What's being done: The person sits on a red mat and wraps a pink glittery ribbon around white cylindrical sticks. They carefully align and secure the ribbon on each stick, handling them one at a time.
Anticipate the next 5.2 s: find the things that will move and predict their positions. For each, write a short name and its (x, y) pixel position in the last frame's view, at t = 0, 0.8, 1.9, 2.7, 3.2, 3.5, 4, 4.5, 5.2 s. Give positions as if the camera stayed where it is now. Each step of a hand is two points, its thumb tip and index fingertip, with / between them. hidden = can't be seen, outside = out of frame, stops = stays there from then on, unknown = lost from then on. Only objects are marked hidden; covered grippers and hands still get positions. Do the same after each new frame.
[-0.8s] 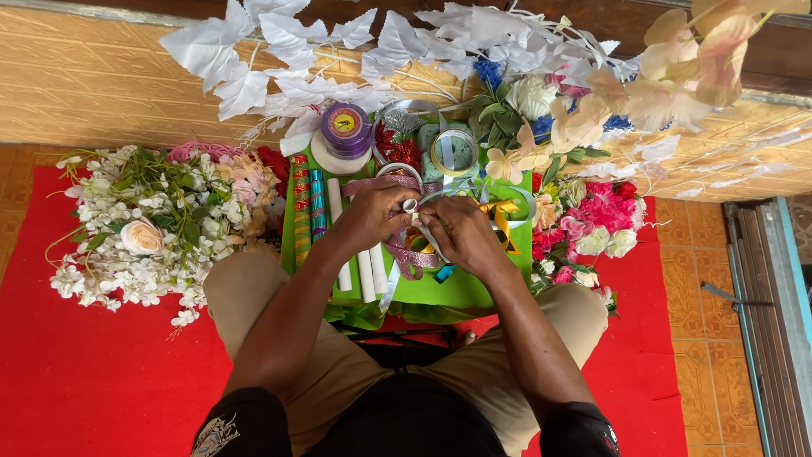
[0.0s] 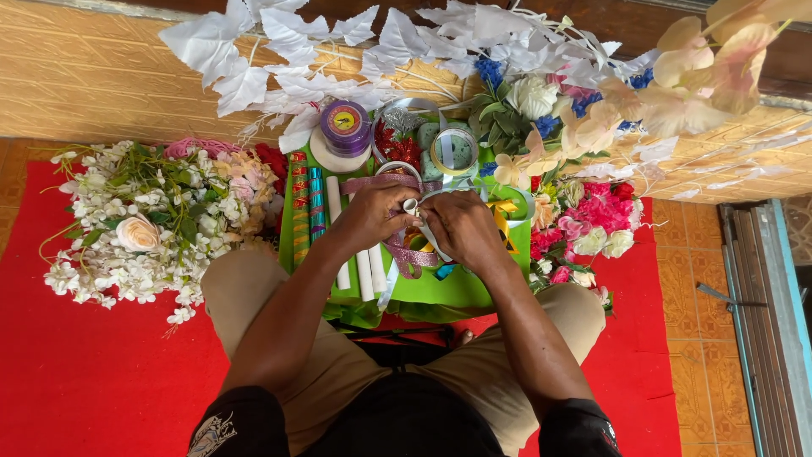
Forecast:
right hand: (424, 211)/(422, 210) (425, 215)/(422, 213) (425, 214)/(423, 214) (432, 216)/(429, 220) (431, 218)/(428, 221) (429, 219)/(424, 222) (424, 220)/(422, 224) (413, 224)/(411, 216) (428, 229)/(412, 214)

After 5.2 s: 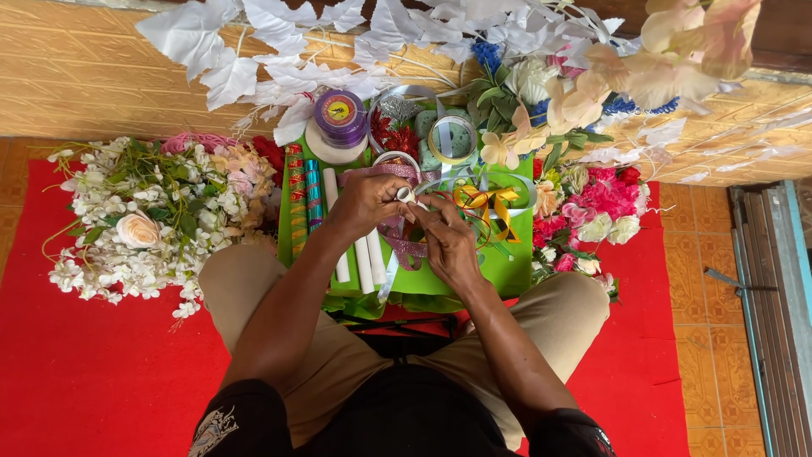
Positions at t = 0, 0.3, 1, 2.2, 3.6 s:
white cylindrical stick: (409, 199) (408, 200) (418, 205) (428, 200) (426, 202)
right hand: (427, 219)/(410, 204) (422, 221)/(409, 204) (423, 219)/(429, 180) (423, 210)/(430, 194) (420, 214)/(427, 203)

